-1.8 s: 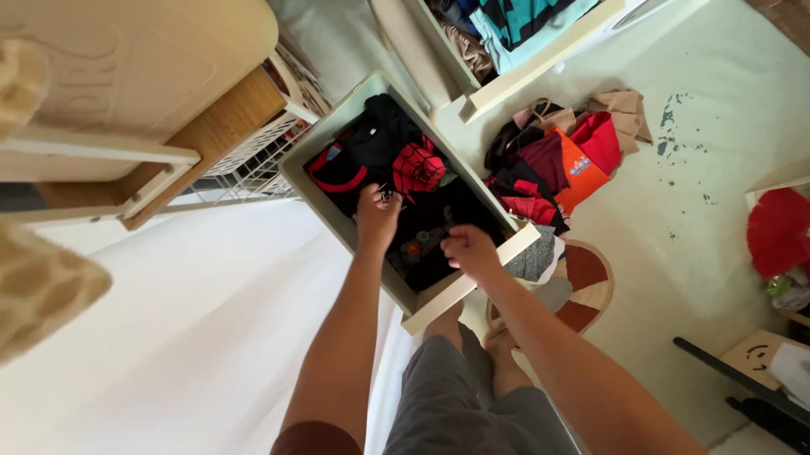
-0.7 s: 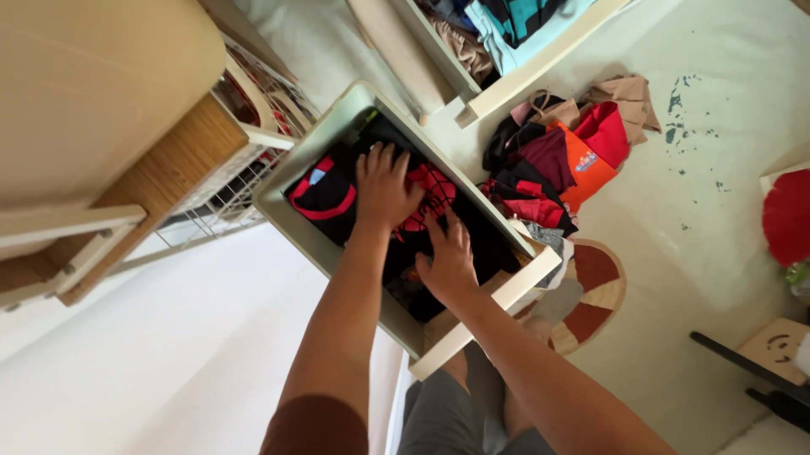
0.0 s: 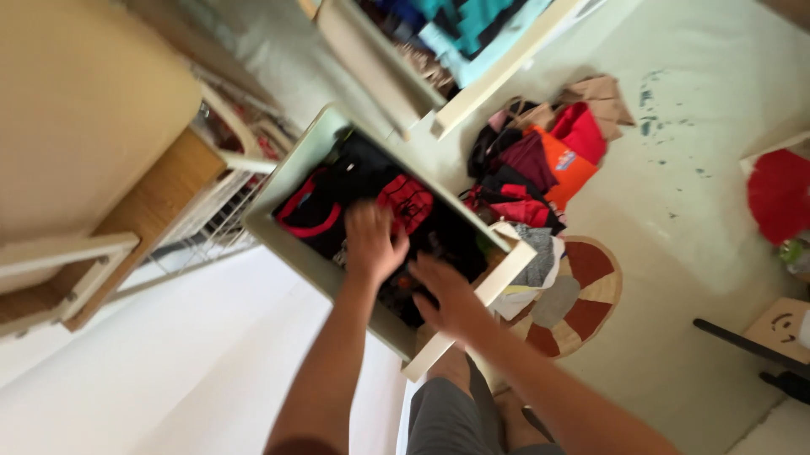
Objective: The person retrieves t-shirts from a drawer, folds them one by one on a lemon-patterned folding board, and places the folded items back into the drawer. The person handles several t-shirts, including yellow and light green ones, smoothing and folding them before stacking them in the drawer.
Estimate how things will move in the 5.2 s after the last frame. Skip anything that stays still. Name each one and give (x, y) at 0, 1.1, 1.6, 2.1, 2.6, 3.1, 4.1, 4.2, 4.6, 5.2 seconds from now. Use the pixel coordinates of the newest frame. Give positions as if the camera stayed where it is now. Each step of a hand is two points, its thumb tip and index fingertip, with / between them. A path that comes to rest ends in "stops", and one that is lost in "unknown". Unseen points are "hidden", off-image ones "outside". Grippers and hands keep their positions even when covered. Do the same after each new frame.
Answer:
left hand: (402, 232)/(387, 212) outside outside outside outside outside outside outside unknown
right hand: (417, 299)/(413, 263) outside outside outside outside outside outside outside outside outside

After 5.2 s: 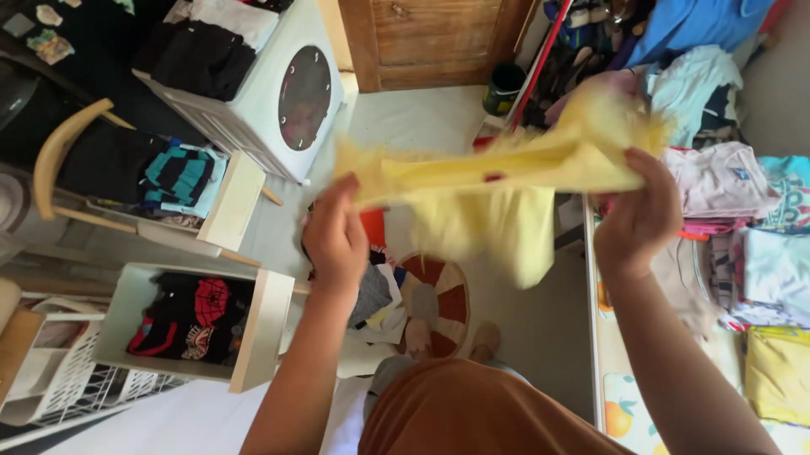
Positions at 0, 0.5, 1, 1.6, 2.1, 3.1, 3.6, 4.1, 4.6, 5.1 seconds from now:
light yellow-green printed t-shirt: (487, 200) (448, 268) (445, 304) (442, 296) (477, 131) (510, 301) (669, 362) outside outside outside
left hand: (350, 213)/(352, 196) (358, 232)/(364, 222) (381, 288)/(383, 288) (371, 326)/(373, 326) (377, 230)/(384, 222) (457, 239)/(453, 240) (683, 284)/(683, 283) outside (800, 418)/(787, 414) (777, 386)/(766, 383)
right hand: (611, 197)/(602, 180) (554, 227)/(546, 220) (523, 279)/(521, 281) (529, 308)/(525, 307) (542, 211)/(545, 205) (604, 331)/(601, 327) outside/(725, 453) outside outside outside

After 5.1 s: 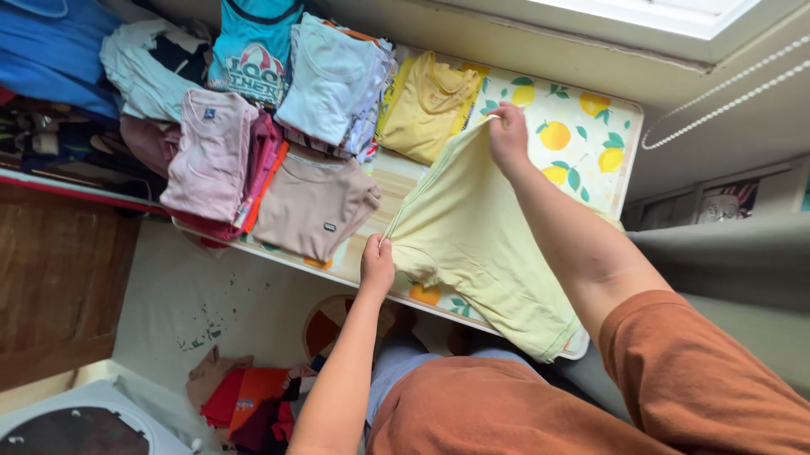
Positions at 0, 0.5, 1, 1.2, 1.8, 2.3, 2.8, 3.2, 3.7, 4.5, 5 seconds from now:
light yellow-green printed t-shirt: (487, 240) (454, 233) (439, 227) (435, 218) (449, 232) (447, 242) (451, 246) (457, 217) (464, 223) stops
left hand: (389, 239)/(390, 238) (360, 275)/(361, 273) (341, 290)/(344, 285) (345, 289)/(343, 285) (355, 315)/(352, 310) (364, 226)/(355, 225) (397, 147)/(389, 132) (398, 115)/(397, 108) (400, 144)/(404, 137) (382, 168)/(381, 162) (408, 223)/(403, 208)
right hand: (494, 119)/(493, 116) (397, 154)/(394, 132) (504, 299)/(516, 278) (520, 309)/(537, 301) (550, 320)/(556, 317) (546, 273)/(559, 259) (542, 189)/(545, 181) (570, 159)/(571, 152) (584, 195)/(580, 185) (572, 228)/(569, 220) (574, 229)/(571, 220)

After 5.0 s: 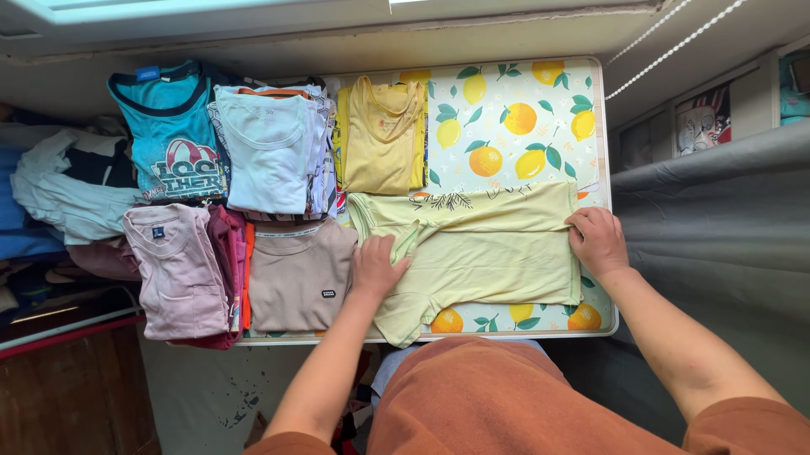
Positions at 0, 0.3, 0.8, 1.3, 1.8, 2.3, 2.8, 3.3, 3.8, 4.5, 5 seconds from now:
light yellow-green printed t-shirt: (466, 250) (467, 251) (469, 254) (459, 250) (460, 246) (468, 246) (481, 251) (472, 266) (457, 260) stops
left hand: (401, 257)/(393, 242) (410, 294)/(412, 286) (366, 219)/(360, 216) (380, 234)/(361, 225) (371, 245)/(367, 238) (388, 255)/(383, 242) (389, 260)/(395, 243) (384, 234)/(384, 232) (404, 248)/(401, 227) (397, 252)/(385, 220) (373, 305)/(376, 287)
right hand: (573, 231)/(569, 223) (578, 231)/(574, 225) (581, 231)/(576, 227) (573, 218)/(573, 213) (571, 232)/(570, 224) (434, 264)/(425, 238) (451, 247)/(443, 230) (446, 234)/(446, 228) (451, 255)/(455, 226) (506, 242)/(526, 206) (523, 289)/(526, 263)

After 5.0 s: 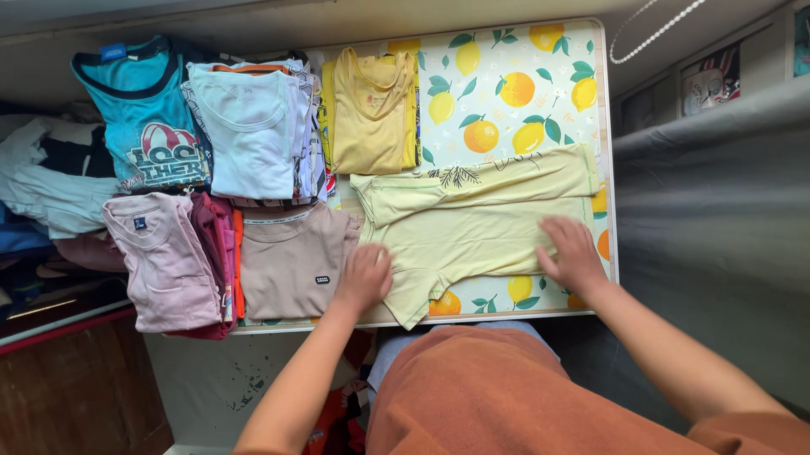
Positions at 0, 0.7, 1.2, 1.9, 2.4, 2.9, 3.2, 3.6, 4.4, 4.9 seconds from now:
light yellow-green printed t-shirt: (471, 221) (470, 220) (479, 202) (484, 210) (485, 200) (467, 182) (464, 188) (481, 198) (500, 195) (513, 215)
left hand: (389, 272)/(390, 254) (388, 293)/(387, 286) (384, 233)/(378, 219) (402, 210)/(404, 202) (393, 236)/(393, 229) (365, 244)/(368, 234) (369, 254)/(368, 249) (414, 231)/(407, 199) (389, 193)/(385, 182) (430, 195)/(419, 198)
right hand: (540, 250)/(544, 224) (582, 259)/(584, 251) (581, 210)/(586, 203) (438, 217)/(440, 195) (444, 227)/(438, 216) (551, 217)/(544, 201) (575, 211)/(573, 203) (483, 223)/(491, 189) (408, 251)/(391, 236) (464, 263)/(456, 249)

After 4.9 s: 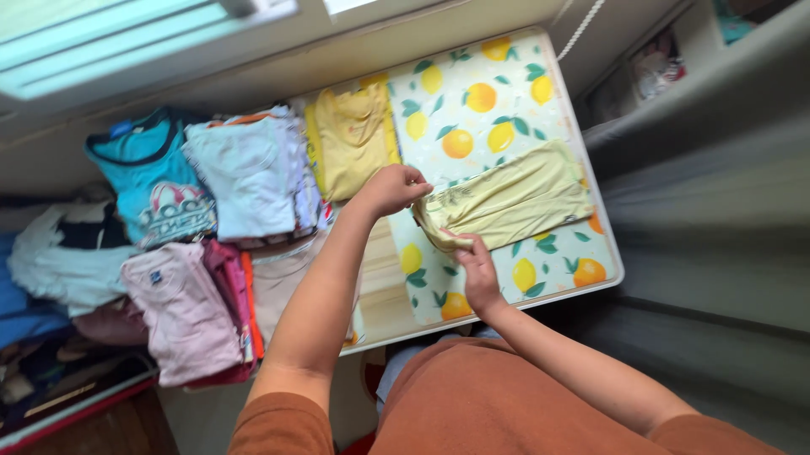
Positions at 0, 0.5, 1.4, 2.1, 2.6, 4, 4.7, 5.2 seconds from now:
light yellow-green printed t-shirt: (504, 202) (488, 277) (490, 266) (502, 271) (502, 271) (443, 331) outside outside
left hand: (428, 190)/(420, 195) (480, 229)/(486, 235) (472, 285)/(451, 255) (484, 279)/(461, 246) (476, 287)/(448, 259) (410, 339)/(411, 330) outside outside
right hand: (463, 251)/(455, 239) (525, 289)/(514, 271) (520, 242)/(532, 229) (504, 269)/(511, 230) (530, 266)/(539, 233) (476, 303)/(475, 282) outside outside

